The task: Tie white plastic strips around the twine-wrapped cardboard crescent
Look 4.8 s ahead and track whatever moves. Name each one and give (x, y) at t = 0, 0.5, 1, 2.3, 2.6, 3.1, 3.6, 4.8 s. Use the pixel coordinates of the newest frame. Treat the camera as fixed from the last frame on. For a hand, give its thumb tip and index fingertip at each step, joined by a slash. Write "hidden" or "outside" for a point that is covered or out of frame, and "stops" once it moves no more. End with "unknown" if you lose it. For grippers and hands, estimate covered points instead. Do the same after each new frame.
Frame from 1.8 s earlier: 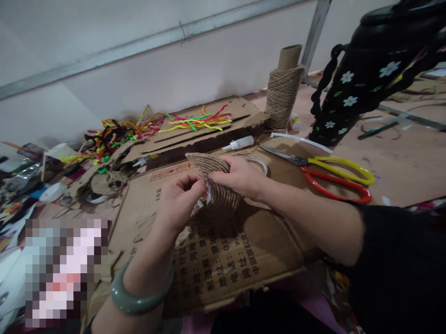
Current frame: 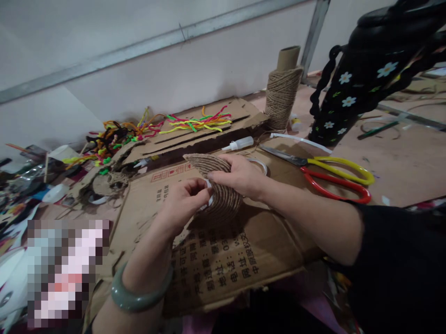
twine-wrapped cardboard crescent: (222, 188) (223, 186) (218, 178) (218, 158) (217, 152) (198, 172) (203, 188) (207, 187)
left hand: (219, 190)/(212, 194) (219, 197)/(214, 197) (211, 182)/(206, 184) (209, 181)/(203, 183) (193, 172)/(186, 172) (187, 166)/(186, 161) (207, 179)/(200, 175) (213, 184)/(208, 179)
right hand: (210, 177)/(212, 175) (210, 173)/(212, 171) (205, 177)/(206, 170) (212, 163)/(211, 155) (214, 157)/(216, 152) (200, 184)/(208, 188) (212, 171)/(205, 171) (210, 178)/(210, 180)

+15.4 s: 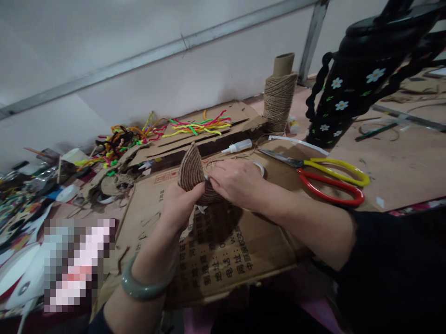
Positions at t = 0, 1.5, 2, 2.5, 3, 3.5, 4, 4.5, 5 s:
twine-wrapped cardboard crescent: (207, 189) (207, 189) (208, 189) (209, 189) (208, 189) (204, 188) (202, 188) (199, 188) (177, 176)
left hand: (210, 182)/(204, 179) (209, 181)/(205, 178) (210, 183)/(207, 182) (213, 185)/(210, 182) (211, 182)/(208, 179) (208, 179)/(203, 178) (205, 178)/(201, 175) (203, 177)/(198, 172) (172, 164)/(174, 162)
right hand: (212, 177)/(211, 177) (208, 174)/(208, 176) (210, 175)/(210, 178) (211, 175)/(210, 180) (210, 167)/(213, 173) (210, 176)/(213, 182) (208, 176)/(210, 182) (205, 175)/(206, 174) (203, 173)/(203, 165)

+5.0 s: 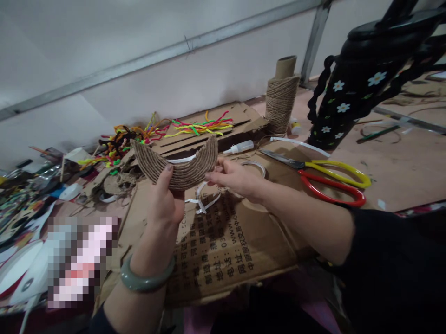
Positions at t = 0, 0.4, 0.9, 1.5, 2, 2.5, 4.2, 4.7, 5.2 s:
twine-wrapped cardboard crescent: (180, 175) (225, 170) (223, 185) (221, 187) (222, 186) (222, 186) (219, 182) (213, 179) (214, 182)
left hand: (176, 164)/(177, 162) (169, 164)/(172, 167) (208, 177)/(206, 185) (209, 178)/(204, 186) (207, 178)/(206, 190) (210, 180)/(207, 190) (217, 187)/(210, 164) (218, 190)/(220, 184) (224, 193)/(224, 187)
right hand: (205, 173)/(205, 165) (221, 149)/(221, 148) (212, 162)/(211, 161) (210, 175)/(210, 164) (212, 173)/(212, 163) (212, 174)/(211, 163) (213, 165)/(208, 168) (203, 183)/(195, 180) (205, 182)/(202, 186)

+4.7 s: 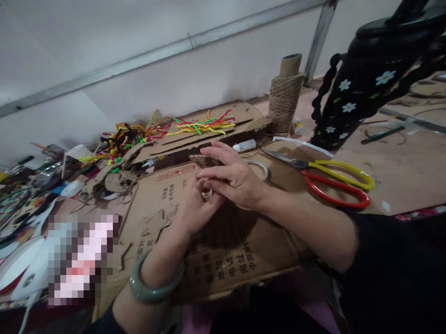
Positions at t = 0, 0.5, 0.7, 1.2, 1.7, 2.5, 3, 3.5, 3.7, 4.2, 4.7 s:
twine-wrapped cardboard crescent: (215, 178) (216, 181) (222, 184) (214, 184) (211, 183) (215, 168) stops
left hand: (220, 189)/(222, 183) (226, 192)/(226, 186) (224, 188)/(225, 174) (202, 172)/(200, 164) (198, 171)/(197, 163) (207, 175)/(207, 176) (204, 176)/(209, 174) stops
right hand: (205, 182)/(197, 178) (208, 181)/(205, 185) (216, 163)/(214, 168) (218, 151)/(221, 165) (208, 172)/(207, 165) (212, 170)/(213, 167) (208, 182)/(208, 180) stops

